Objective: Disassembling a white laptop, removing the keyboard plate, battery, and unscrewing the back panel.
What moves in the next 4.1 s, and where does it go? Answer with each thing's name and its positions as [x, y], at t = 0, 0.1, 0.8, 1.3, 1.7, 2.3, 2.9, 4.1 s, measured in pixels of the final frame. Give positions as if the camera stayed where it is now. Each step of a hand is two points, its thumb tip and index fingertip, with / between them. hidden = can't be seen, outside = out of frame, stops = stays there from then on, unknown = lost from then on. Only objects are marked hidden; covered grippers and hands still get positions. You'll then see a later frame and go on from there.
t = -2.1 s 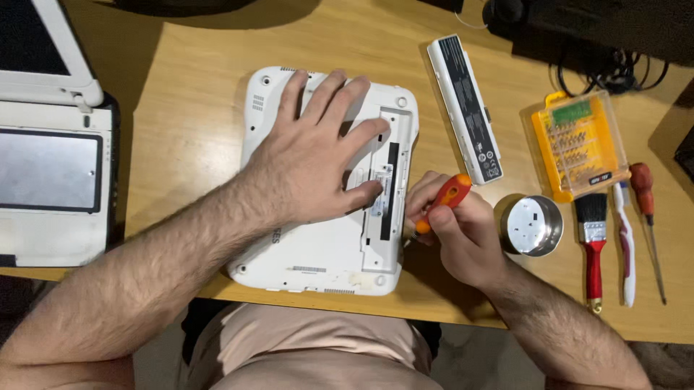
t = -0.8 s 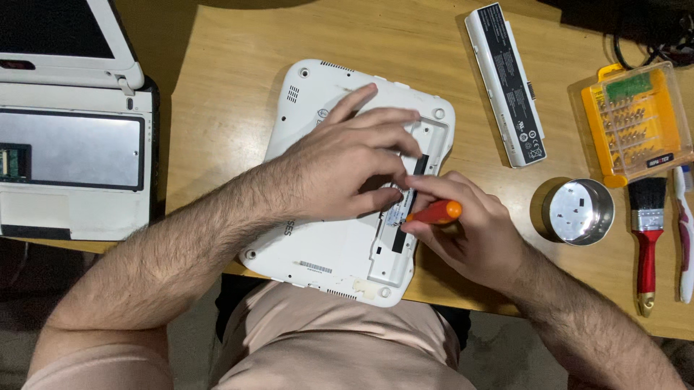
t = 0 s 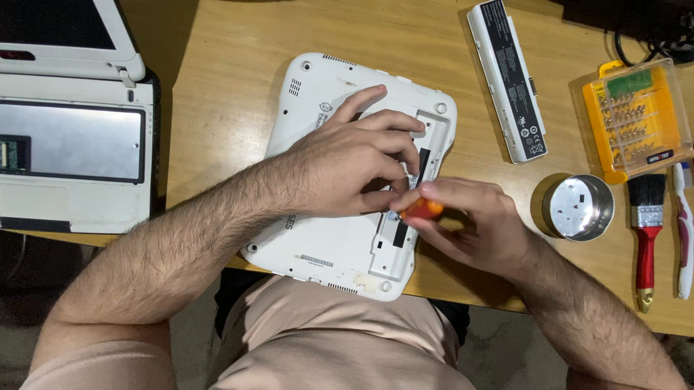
orange and red screwdriver: [421, 209] [420, 204] [422, 210] [422, 217] [421, 217] [425, 221] [430, 211] [436, 211]
right hand: [406, 231]/[421, 192] [410, 227]/[430, 187] [434, 221]/[433, 204] [430, 214]/[421, 209] [426, 230]/[424, 203] [444, 226]/[435, 218] [447, 219]/[450, 206] [409, 220]/[419, 200]

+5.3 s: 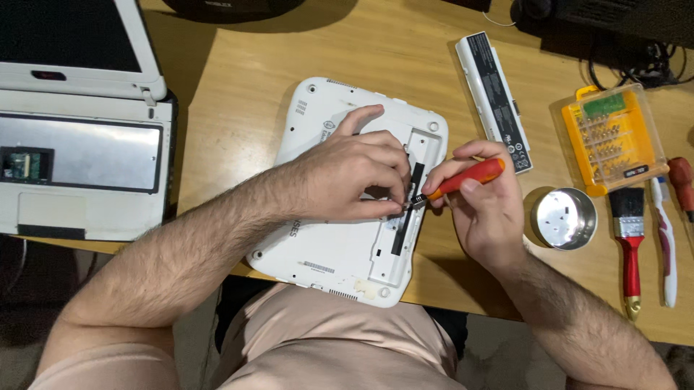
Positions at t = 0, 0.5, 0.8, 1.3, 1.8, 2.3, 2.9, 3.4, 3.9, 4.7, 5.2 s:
orange and red screwdriver: [460, 181] [496, 232] [627, 259] [546, 238] [545, 231] [544, 236] [475, 234] [463, 191] [448, 200] [438, 202] [432, 208]
small round metal tin: [565, 219] [565, 219] [565, 219] [470, 205] [460, 194] [471, 176] [468, 168] stops
left hand: [400, 216]/[396, 212] [396, 215]/[396, 207] [404, 216]/[402, 208] [447, 229]/[442, 222] [458, 212]/[450, 192] [452, 212]/[476, 155] [400, 182]/[415, 139] [401, 229]/[410, 164] stops
right hand: [467, 183]/[460, 165] [477, 244]/[475, 231] [611, 251]/[608, 248] [533, 235]/[522, 241] [533, 228]/[518, 236] [531, 232]/[516, 239] [454, 246]/[458, 226] [432, 210]/[486, 183] [423, 215]/[471, 198] [420, 215]/[449, 193] [422, 221]/[432, 199]

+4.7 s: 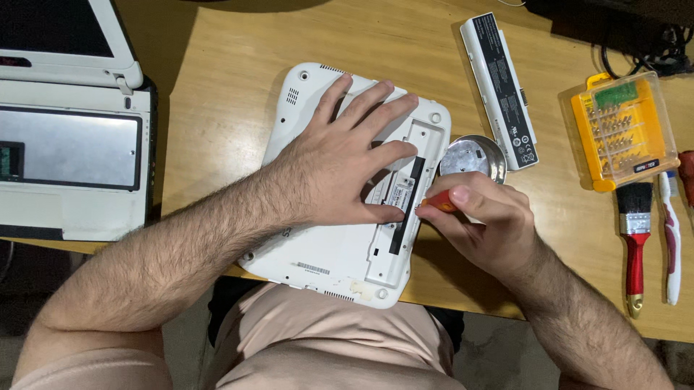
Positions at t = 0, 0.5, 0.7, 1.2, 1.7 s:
right hand: [420, 213]/[453, 194] [423, 220]/[434, 198] [427, 224]/[454, 196] [448, 221]/[443, 200] [457, 207]/[445, 191]

